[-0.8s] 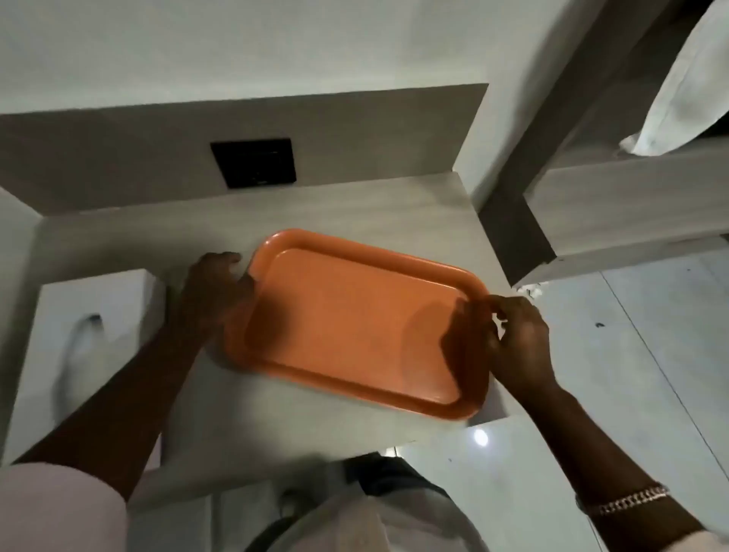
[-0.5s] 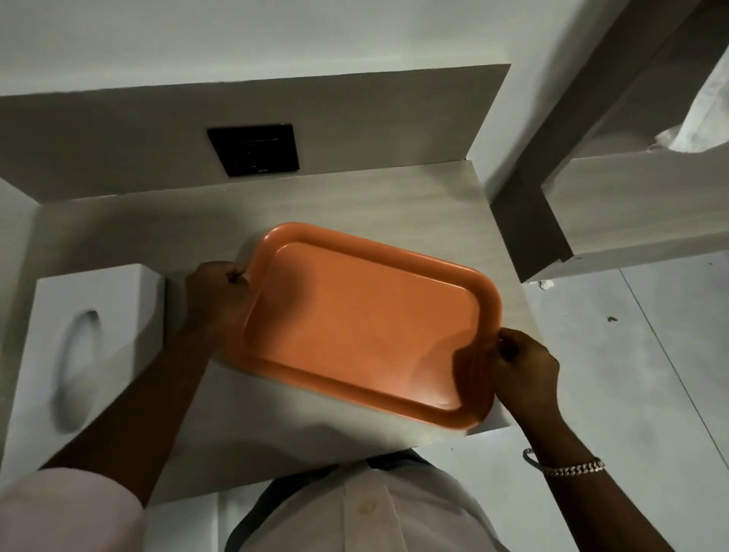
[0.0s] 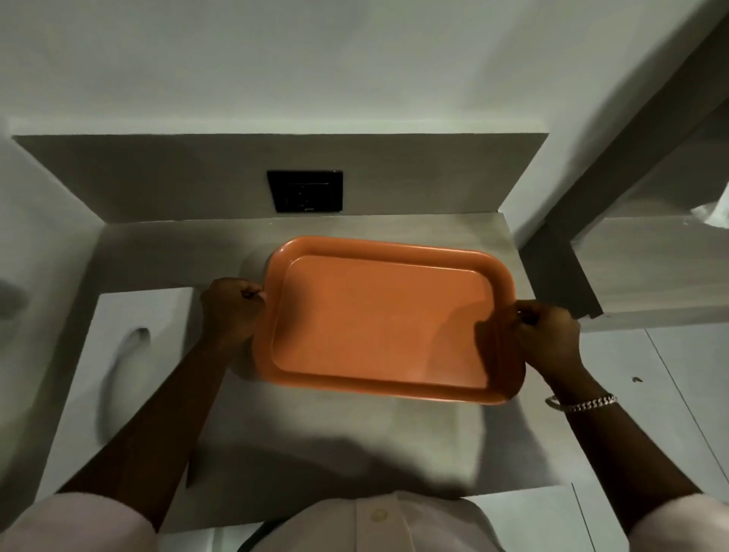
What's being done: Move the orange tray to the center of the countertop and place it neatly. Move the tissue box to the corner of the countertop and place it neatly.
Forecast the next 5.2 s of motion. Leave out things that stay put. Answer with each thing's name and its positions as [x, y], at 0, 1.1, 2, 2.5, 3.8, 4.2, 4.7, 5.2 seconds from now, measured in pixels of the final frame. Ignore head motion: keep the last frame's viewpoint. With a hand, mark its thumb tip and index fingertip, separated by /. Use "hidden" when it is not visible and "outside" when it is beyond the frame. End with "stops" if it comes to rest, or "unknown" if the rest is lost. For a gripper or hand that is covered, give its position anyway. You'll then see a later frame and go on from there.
orange plastic tray: [387, 320] [379, 295] [375, 270] [372, 271] [364, 282] stops
white tissue box: [123, 389] [123, 389] [123, 389] [123, 389] [84, 371] [90, 349] [84, 343] [71, 350]
left hand: [261, 296]/[263, 296] [356, 374]/[338, 320] [366, 368]/[350, 317] [342, 363]/[319, 312] [153, 383]/[36, 350] [150, 362]/[46, 324] [142, 358]/[55, 324] [144, 436]/[95, 389]
right hand: [519, 320]/[504, 318] [399, 359]/[412, 308] [385, 360]/[394, 312] [370, 365]/[377, 315] [227, 454]/[215, 395] [213, 447]/[200, 386] [203, 441]/[187, 380] [153, 410]/[109, 358]

